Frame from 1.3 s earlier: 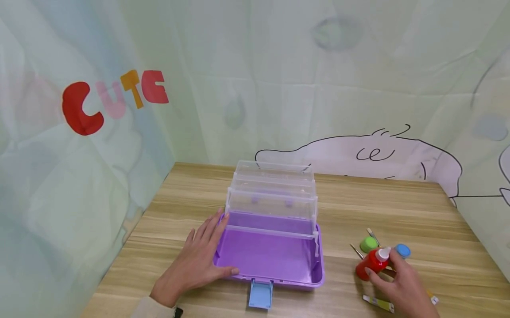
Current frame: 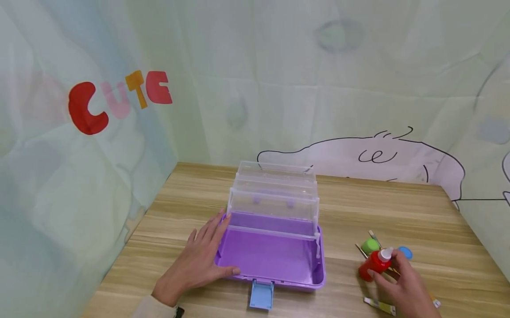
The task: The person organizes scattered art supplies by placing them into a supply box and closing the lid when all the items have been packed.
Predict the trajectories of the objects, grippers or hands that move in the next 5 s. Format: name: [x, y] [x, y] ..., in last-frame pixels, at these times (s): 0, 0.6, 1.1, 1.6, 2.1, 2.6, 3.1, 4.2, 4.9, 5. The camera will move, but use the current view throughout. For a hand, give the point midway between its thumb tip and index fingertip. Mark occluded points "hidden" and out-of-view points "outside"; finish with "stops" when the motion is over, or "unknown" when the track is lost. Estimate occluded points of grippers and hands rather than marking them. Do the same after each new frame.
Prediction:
red paint bottle with white nozzle: [375, 264] [374, 261] [372, 255] [369, 252] [361, 248] [351, 244] [340, 243] [318, 245] [303, 251] [302, 251]
right hand: [362, 259] [358, 253] [358, 251] [355, 246] [346, 242] [337, 239] [325, 235] [301, 239] [287, 249] [286, 249]

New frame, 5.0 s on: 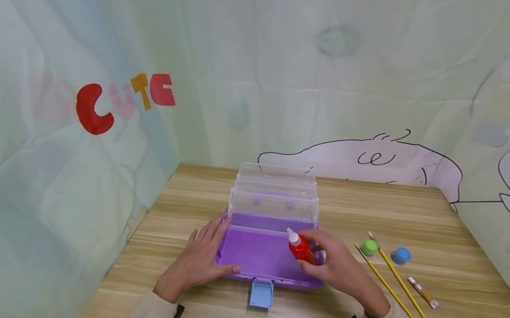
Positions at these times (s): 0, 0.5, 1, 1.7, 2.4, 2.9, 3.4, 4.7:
red paint bottle with white nozzle: [301, 249] [298, 255] [296, 258] [291, 262] [288, 263] [287, 265] [283, 273] [287, 259]
right hand: [285, 248] [283, 254] [281, 258] [279, 261] [278, 263] [277, 265] [280, 271] [281, 263]

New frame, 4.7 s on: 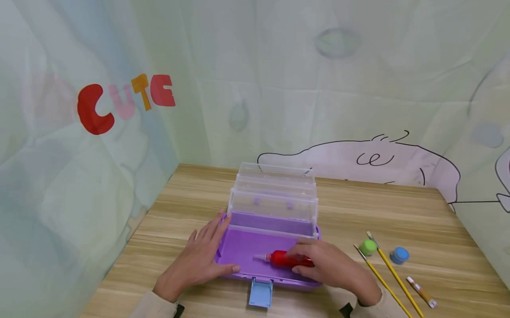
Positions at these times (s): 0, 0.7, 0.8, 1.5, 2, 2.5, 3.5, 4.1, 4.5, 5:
right hand: [280, 262] [283, 263] [285, 262] [326, 239] [355, 231] [364, 233] [365, 233] [365, 236] stops

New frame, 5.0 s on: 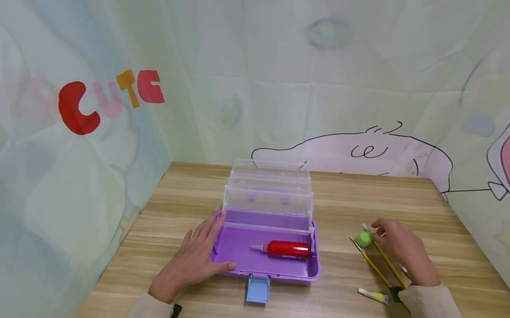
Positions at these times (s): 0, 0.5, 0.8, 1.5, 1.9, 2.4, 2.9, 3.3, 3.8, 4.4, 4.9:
yellow paintbrush with wide white bristles: [389, 262] [389, 262] [389, 262] [389, 262] [388, 261] [390, 260] [391, 254] [391, 248] [385, 239] [381, 234] [375, 230]
right hand: [361, 231] [362, 232] [363, 232] [362, 234] [361, 233] [362, 235] [360, 233] [360, 227] [354, 219] [348, 215] [340, 213]

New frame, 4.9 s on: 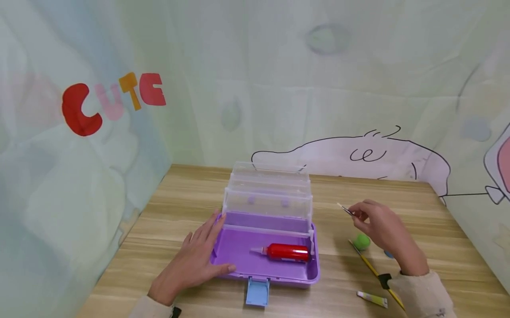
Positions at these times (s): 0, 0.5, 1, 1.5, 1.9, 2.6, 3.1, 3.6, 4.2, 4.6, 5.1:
yellow paintbrush with wide white bristles: [375, 231] [365, 224] [353, 219] [340, 215] [325, 213] [305, 214] [295, 216] [287, 219] [277, 219] [274, 217] [269, 215]
right hand: [340, 216] [331, 212] [319, 209] [304, 207] [289, 208] [271, 211] [260, 215] [253, 218] [244, 218] [240, 214] [235, 213]

